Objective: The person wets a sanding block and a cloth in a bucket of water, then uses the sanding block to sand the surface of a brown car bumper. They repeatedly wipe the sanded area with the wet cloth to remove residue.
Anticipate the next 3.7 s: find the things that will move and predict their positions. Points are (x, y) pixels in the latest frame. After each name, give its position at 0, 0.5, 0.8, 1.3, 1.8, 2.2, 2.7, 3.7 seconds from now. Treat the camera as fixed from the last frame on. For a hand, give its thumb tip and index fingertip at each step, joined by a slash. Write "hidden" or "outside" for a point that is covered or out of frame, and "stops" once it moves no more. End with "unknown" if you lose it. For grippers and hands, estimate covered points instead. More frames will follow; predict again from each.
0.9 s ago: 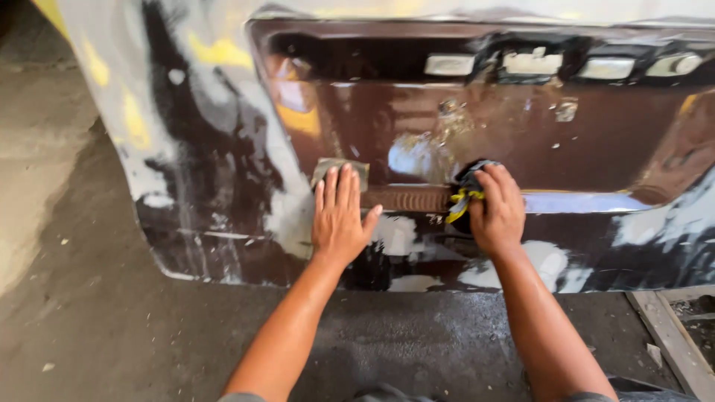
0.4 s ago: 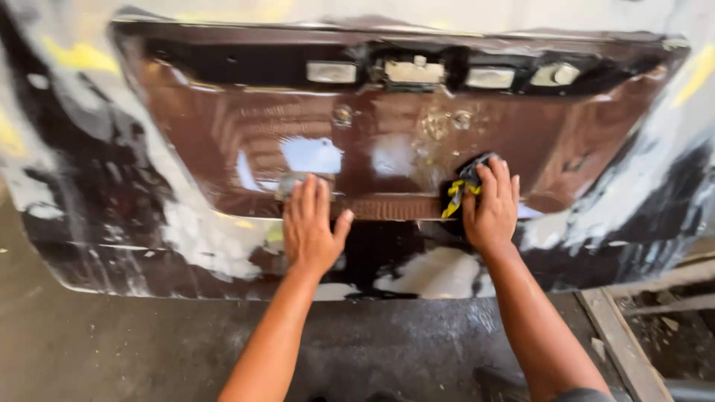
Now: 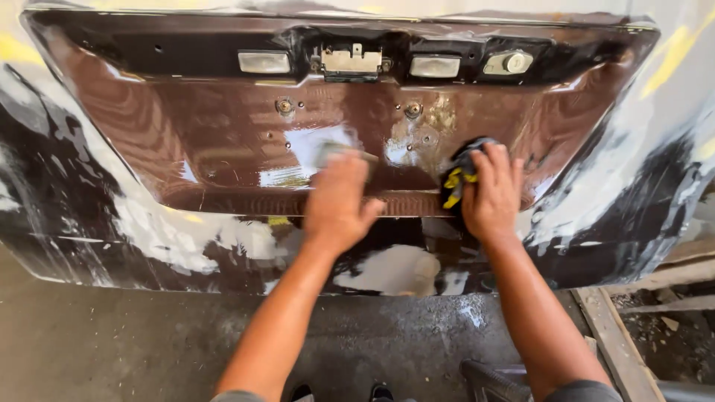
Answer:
gray-green sanding block: (345, 160) (325, 143) (432, 159) (409, 182) (408, 189) (443, 194) (303, 180) (385, 103)
dark gray and yellow cloth: (466, 171) (484, 169) (487, 169) (487, 170) (490, 169) (495, 173) (410, 113) (481, 150)
left hand: (376, 202)/(351, 157) (382, 172)/(344, 136) (459, 212)/(437, 159) (446, 238)/(424, 189) (448, 227)/(421, 187) (476, 239)/(456, 196) (351, 207)/(316, 175) (416, 149)/(401, 102)
right hand: (466, 188)/(469, 156) (484, 181)/(498, 152) (487, 181)/(500, 153) (488, 183)/(500, 154) (491, 184)/(503, 155) (496, 182)/(507, 155) (405, 112)/(432, 84) (466, 169)/(476, 146)

